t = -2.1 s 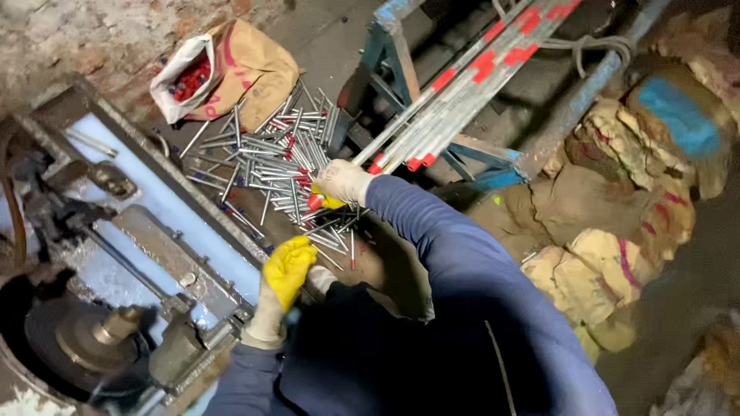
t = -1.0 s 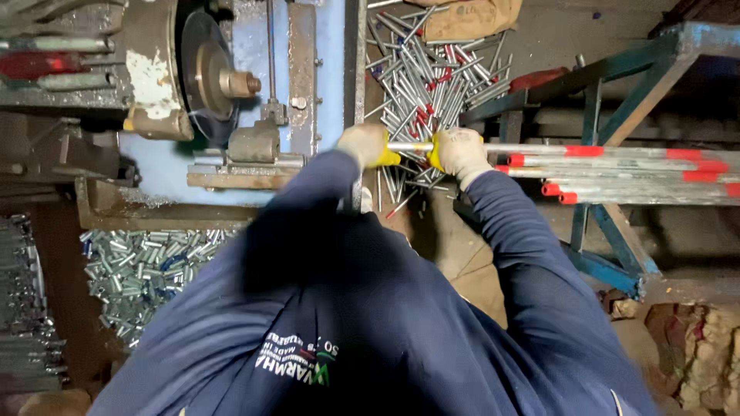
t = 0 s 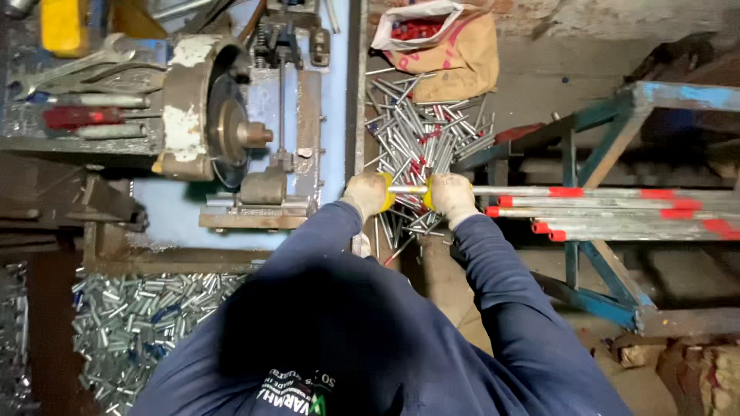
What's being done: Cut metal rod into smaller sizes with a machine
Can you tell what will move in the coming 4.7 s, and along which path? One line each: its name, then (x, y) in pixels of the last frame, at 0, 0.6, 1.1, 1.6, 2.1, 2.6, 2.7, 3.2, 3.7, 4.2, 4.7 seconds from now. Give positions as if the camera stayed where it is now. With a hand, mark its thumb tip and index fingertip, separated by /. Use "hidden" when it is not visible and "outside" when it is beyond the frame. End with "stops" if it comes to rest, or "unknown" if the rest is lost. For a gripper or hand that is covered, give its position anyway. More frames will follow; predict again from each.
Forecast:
long metal rod with red markings: (549, 192) (561, 192) (563, 192) (558, 189) (556, 193) (558, 196) (557, 189) (568, 194) (560, 191) (505, 193) (477, 208)
left hand: (395, 194)/(384, 187) (398, 203)/(378, 193) (393, 207)/(372, 199) (388, 195)/(381, 189) (390, 204)/(373, 191) (362, 201)/(355, 186) (404, 187)/(370, 169) (362, 195)/(355, 173) (341, 217)/(326, 179) (338, 211)/(324, 179) (336, 208)/(326, 182)
right hand: (436, 188)/(438, 191) (431, 187)/(434, 194) (431, 189)/(433, 191) (433, 185)/(435, 188) (430, 188)/(430, 192) (434, 190)/(436, 192) (422, 184)/(427, 185) (366, 157)/(363, 141) (423, 209)/(440, 182) (418, 195)/(421, 192) (348, 209)/(356, 205)

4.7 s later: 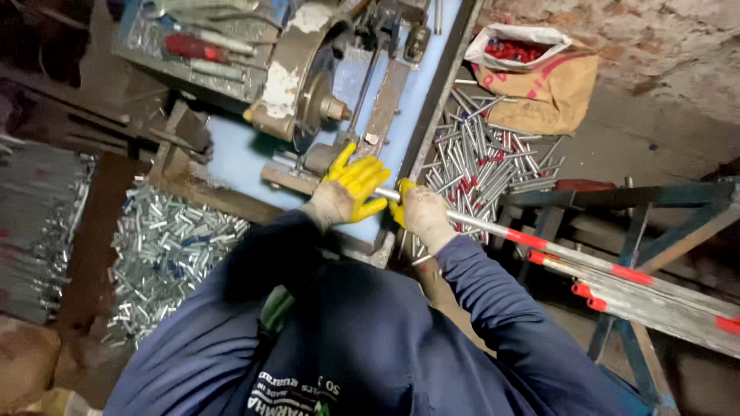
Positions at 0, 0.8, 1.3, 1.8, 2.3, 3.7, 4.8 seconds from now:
long metal rod with red markings: (538, 244) (523, 230) (488, 224) (456, 215) (442, 205) (443, 209) (477, 215)
left hand: (389, 199)/(389, 172) (399, 198)/(390, 182) (393, 202)/(391, 184) (396, 202)/(392, 186) (400, 194)/(391, 187) (395, 196)/(385, 189) (392, 189)/(387, 178)
right hand: (397, 204)/(406, 203) (536, 234)/(544, 235) (477, 232)/(479, 229) (421, 203)/(425, 208) (429, 192)/(432, 199) (468, 215)/(473, 215) (486, 219)/(500, 220)

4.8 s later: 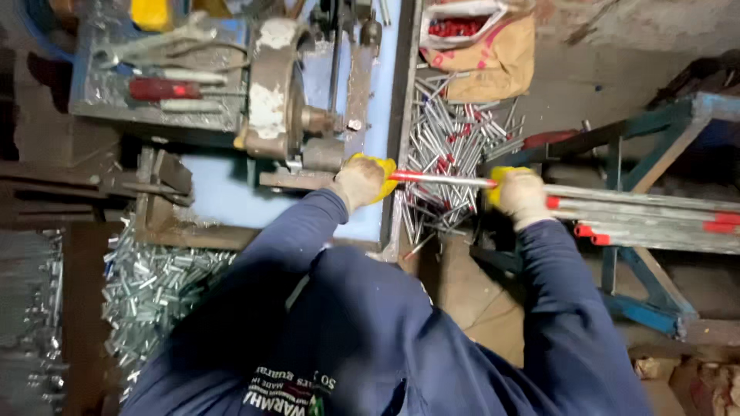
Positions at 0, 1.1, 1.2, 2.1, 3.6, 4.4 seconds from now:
long metal rod with red markings: (491, 184) (468, 187) (469, 187) (476, 179) (509, 188) (455, 188)
right hand: (491, 187)/(504, 184) (412, 183)/(415, 186) (417, 183)/(418, 185) (462, 187)/(476, 172) (523, 191)/(528, 190) (420, 190)/(424, 190)

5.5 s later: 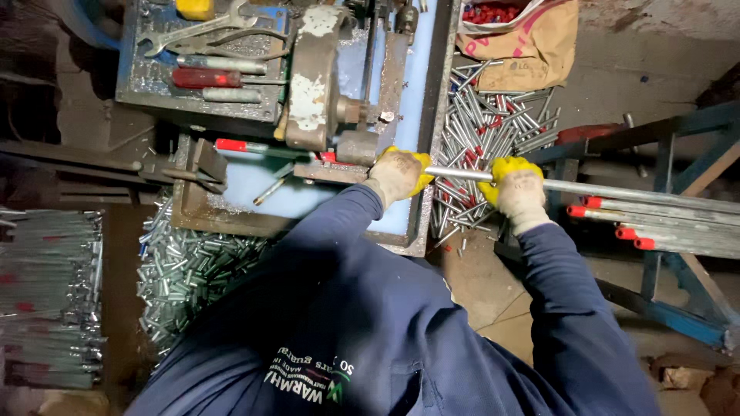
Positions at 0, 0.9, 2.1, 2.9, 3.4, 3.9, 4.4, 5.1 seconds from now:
long metal rod with red markings: (476, 176) (475, 180) (497, 187) (481, 185) (477, 179) (493, 183) (488, 184) (532, 181)
right hand: (479, 190)/(496, 173) (522, 184)/(522, 188) (487, 194)/(491, 189) (462, 180)/(461, 184) (464, 173)/(466, 178) (506, 186)/(510, 184) (506, 181)/(510, 188) (562, 185)/(567, 184)

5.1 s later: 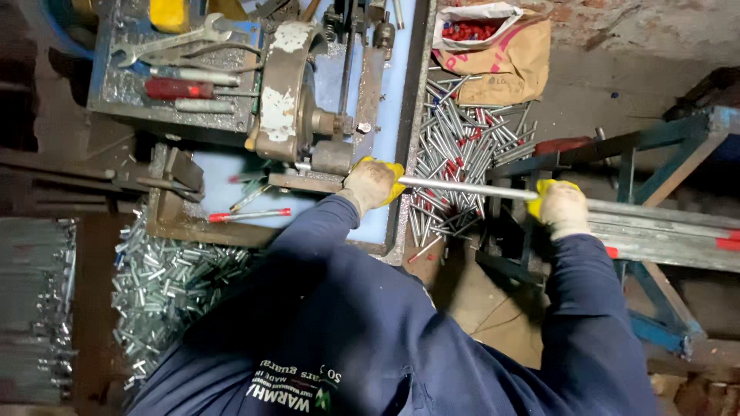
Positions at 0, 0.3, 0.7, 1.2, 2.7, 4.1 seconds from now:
long metal rod with red markings: (509, 193) (506, 203) (463, 197) (457, 194) (464, 192) (485, 200)
right hand: (538, 197)/(542, 196) (513, 209)/(513, 208) (432, 189)/(433, 196) (437, 194)/(440, 194) (486, 196)/(491, 197) (477, 196)/(477, 199)

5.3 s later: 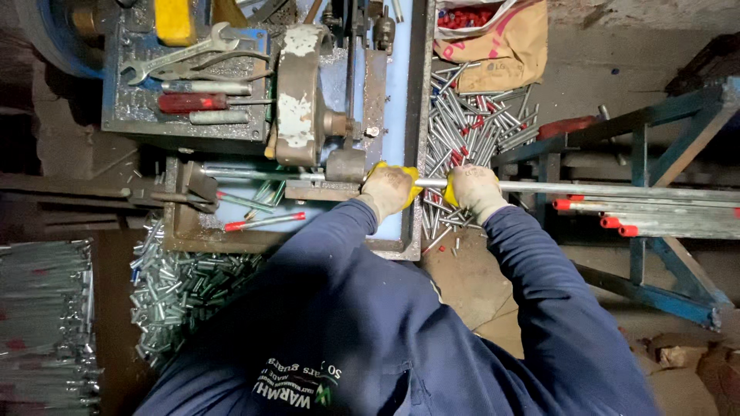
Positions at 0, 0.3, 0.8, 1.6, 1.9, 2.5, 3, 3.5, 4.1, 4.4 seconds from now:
long metal rod with red markings: (469, 185) (469, 182) (482, 181) (466, 183) (460, 178) (509, 188) (469, 187) (461, 183) (471, 178) (474, 185)
right hand: (451, 179)/(458, 185) (448, 171)/(446, 177) (491, 191)/(505, 177) (506, 184)/(507, 186) (500, 189)/(507, 182) (523, 191)/(522, 190) (449, 183)/(450, 190) (458, 170)/(453, 181) (460, 185)/(472, 170) (499, 195)/(514, 186)

